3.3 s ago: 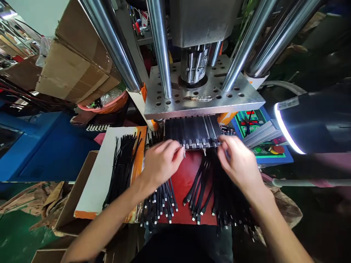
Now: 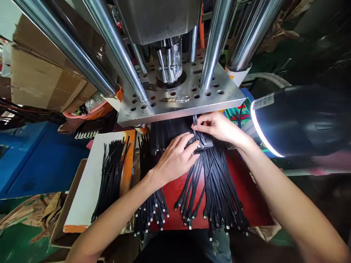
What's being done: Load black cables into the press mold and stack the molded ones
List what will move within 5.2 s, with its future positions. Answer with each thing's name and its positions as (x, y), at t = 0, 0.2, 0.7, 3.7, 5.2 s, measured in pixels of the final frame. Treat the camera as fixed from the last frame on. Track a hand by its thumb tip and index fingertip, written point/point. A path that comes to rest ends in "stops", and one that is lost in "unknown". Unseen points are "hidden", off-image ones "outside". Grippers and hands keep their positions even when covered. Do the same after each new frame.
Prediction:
left hand: (195, 151)/(199, 142) (196, 152)/(199, 144) (202, 158)/(200, 141) outside/(178, 253) (190, 224)/(193, 210)
right hand: (187, 126)/(201, 132) (190, 125)/(201, 130) (194, 126)/(196, 126) (270, 200)/(263, 200) (242, 177)/(235, 178)

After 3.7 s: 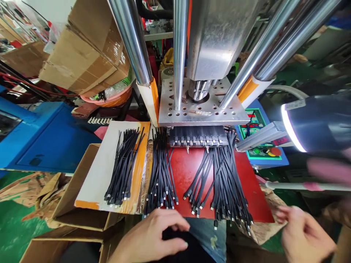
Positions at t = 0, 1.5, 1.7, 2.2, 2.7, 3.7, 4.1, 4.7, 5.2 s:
left hand: (184, 246)/(191, 231) (197, 213)/(201, 200) (198, 212)/(201, 205) (202, 210)/(202, 206) (225, 257)/(234, 256) (215, 232)/(222, 225) (203, 216)/(208, 201) (211, 228)/(213, 202) (210, 218)/(211, 209)
right hand: (275, 198)/(266, 199) (251, 175)/(243, 177) (252, 176)/(244, 177) (255, 177)/(246, 180) (256, 176)/(248, 179) (254, 177)/(245, 181) (251, 178)/(243, 182) (250, 178)/(242, 180) (249, 176)/(242, 179)

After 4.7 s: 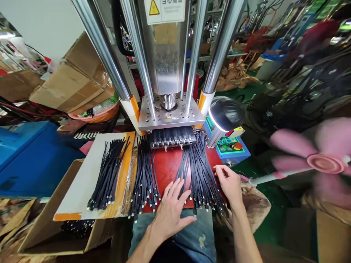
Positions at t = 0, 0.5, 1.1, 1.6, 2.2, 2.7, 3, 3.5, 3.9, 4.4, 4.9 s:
bunch of molded black cables: (172, 136) (172, 136) (172, 136) (172, 136) (172, 136) (172, 136) (166, 133) (177, 139) (179, 201) (183, 222) (161, 208)
left hand: (192, 219)/(191, 193) (189, 208)/(189, 200) (192, 212)/(189, 202) (193, 210)/(188, 203) (193, 211)/(189, 201) (193, 212)/(189, 198) (194, 221)/(190, 199) (128, 202)/(127, 165) (196, 231)/(211, 223) (189, 231)/(188, 258) (138, 247)/outside
right hand: (215, 166)/(212, 171) (215, 165)/(213, 170) (216, 166)/(215, 171) (215, 166)/(215, 171) (210, 162)/(212, 164) (173, 125)/(174, 124) (162, 113)/(166, 110) (186, 146)/(189, 149) (180, 179)/(183, 188) (266, 198)/(275, 216) (162, 200)/(156, 200)

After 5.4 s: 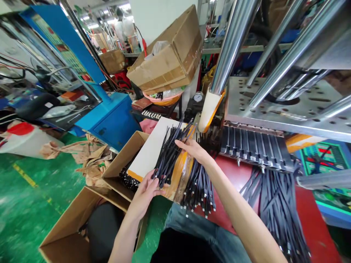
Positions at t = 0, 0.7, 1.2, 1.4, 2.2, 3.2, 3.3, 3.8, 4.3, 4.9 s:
pair of flat black cables: hidden hidden hidden hidden (250, 225) (284, 200) (286, 199) (258, 179) (244, 130) (239, 130)
left hand: (158, 180)/(158, 172) (220, 209)/(214, 198) (228, 201)/(219, 201) (222, 190)/(219, 189) (257, 221)/(244, 240) (282, 201)/(269, 211) (286, 201)/(269, 210) (262, 169)/(249, 175) (228, 127)/(230, 127) (226, 159)/(234, 150)
right hand: (174, 141)/(179, 146) (221, 228)/(221, 237) (248, 224)/(247, 228) (253, 226)/(255, 240) outside (253, 213)/(242, 207) (251, 211)/(241, 212) (224, 201)/(229, 218) (240, 135)/(244, 147) (233, 129)/(235, 134)

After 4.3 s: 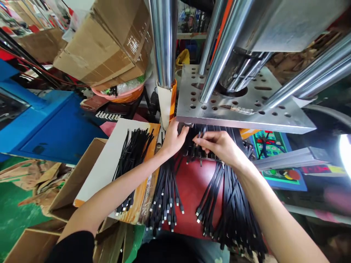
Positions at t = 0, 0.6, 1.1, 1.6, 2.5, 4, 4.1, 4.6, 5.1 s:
pair of flat black cables: hidden hidden hidden hidden hidden (222, 232) (221, 232) (201, 186) (207, 140)
left hand: (186, 126)/(189, 125) (188, 162)/(194, 150) (195, 164)/(196, 145) (195, 127)/(191, 124) (180, 194)/(172, 201) (233, 225)/(232, 227) (239, 231)/(232, 232) (202, 145)/(201, 149) (196, 157)/(204, 151)
right hand: (192, 140)/(201, 149) (190, 129)/(194, 132) (205, 144)/(194, 139) (198, 119)/(193, 114) (224, 212)/(224, 217) (220, 226)/(215, 221) (216, 225)/(211, 229) (199, 216)/(208, 237) (201, 134)/(205, 142)

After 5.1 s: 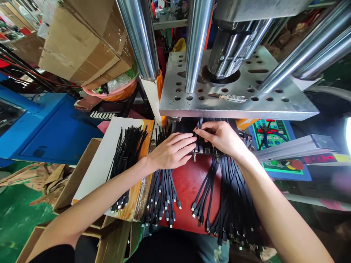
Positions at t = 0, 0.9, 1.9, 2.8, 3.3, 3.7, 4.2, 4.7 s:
pair of flat black cables: hidden hidden hidden hidden (207, 233) (209, 225) (213, 233) (198, 200)
left hand: (188, 152)/(197, 146) (202, 167)/(203, 145) (169, 168)/(165, 167) (172, 190)/(167, 199) outside (210, 224)/(208, 216) (228, 233)/(219, 228) (218, 174)/(213, 181)
right hand: (191, 128)/(198, 137) (212, 142)/(200, 136) (213, 187)/(220, 183) (207, 199)/(209, 209) (199, 260)/(203, 262) (201, 228)/(194, 240) (208, 230)/(198, 237) (188, 221)/(193, 239)

